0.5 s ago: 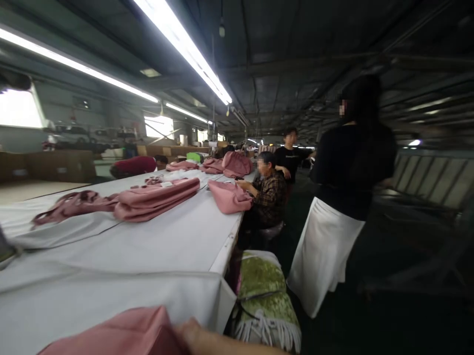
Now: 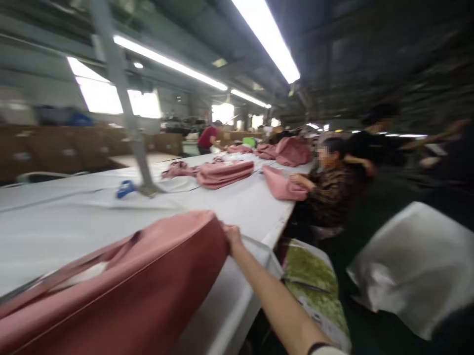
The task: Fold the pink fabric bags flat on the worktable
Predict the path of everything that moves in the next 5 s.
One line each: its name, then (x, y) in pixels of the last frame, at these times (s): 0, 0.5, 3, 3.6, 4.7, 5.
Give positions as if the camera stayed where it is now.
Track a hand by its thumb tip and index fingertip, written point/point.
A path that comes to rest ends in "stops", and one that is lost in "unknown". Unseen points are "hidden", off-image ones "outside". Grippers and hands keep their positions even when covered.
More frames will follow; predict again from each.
pink fabric bag with black tags: hidden (114, 338) outside outside outside outside

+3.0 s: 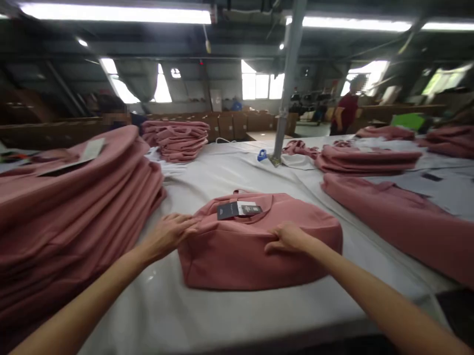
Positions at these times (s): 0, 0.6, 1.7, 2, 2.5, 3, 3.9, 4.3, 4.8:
pink fabric bag with black tags: (259, 240) (265, 241) (259, 249) (242, 251) (241, 250) (242, 234) (269, 237) (254, 243) (246, 254)
left hand: (201, 231)/(201, 220) (205, 248)/(216, 222) (210, 252)/(206, 251) (228, 257)/(226, 247) (272, 251)/(274, 239) (293, 263)/(306, 246) (294, 233)/(291, 217) (296, 252)/(298, 237) (276, 263)/(296, 239)
right hand: (264, 249)/(276, 242) (266, 243)/(261, 226) (270, 250)/(266, 243) (273, 249)/(268, 247) (329, 270)/(332, 269) (293, 256)/(295, 259) (333, 247)/(326, 249) (327, 256)/(329, 259) (306, 276)/(306, 277)

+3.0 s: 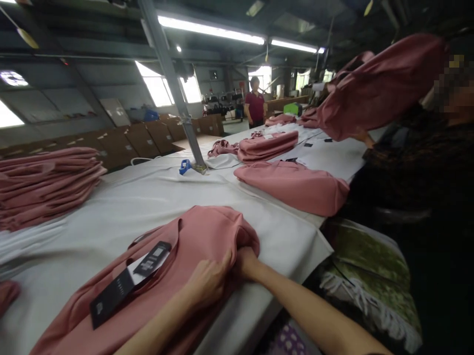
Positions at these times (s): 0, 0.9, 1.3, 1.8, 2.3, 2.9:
pink fabric bag with black tags: (152, 286) (177, 274) (168, 289) (152, 315) (145, 325) (173, 292)
left hand: (220, 280)/(231, 251) (202, 254)/(203, 233) (216, 268)/(219, 248) (193, 300)/(213, 254) (211, 313)/(222, 274) (181, 351)/(176, 292)
right hand: (228, 264)/(231, 266) (249, 239)/(249, 242) (254, 246)/(257, 247) (236, 283)/(238, 283) (233, 274)/(237, 271) (239, 237)/(230, 243)

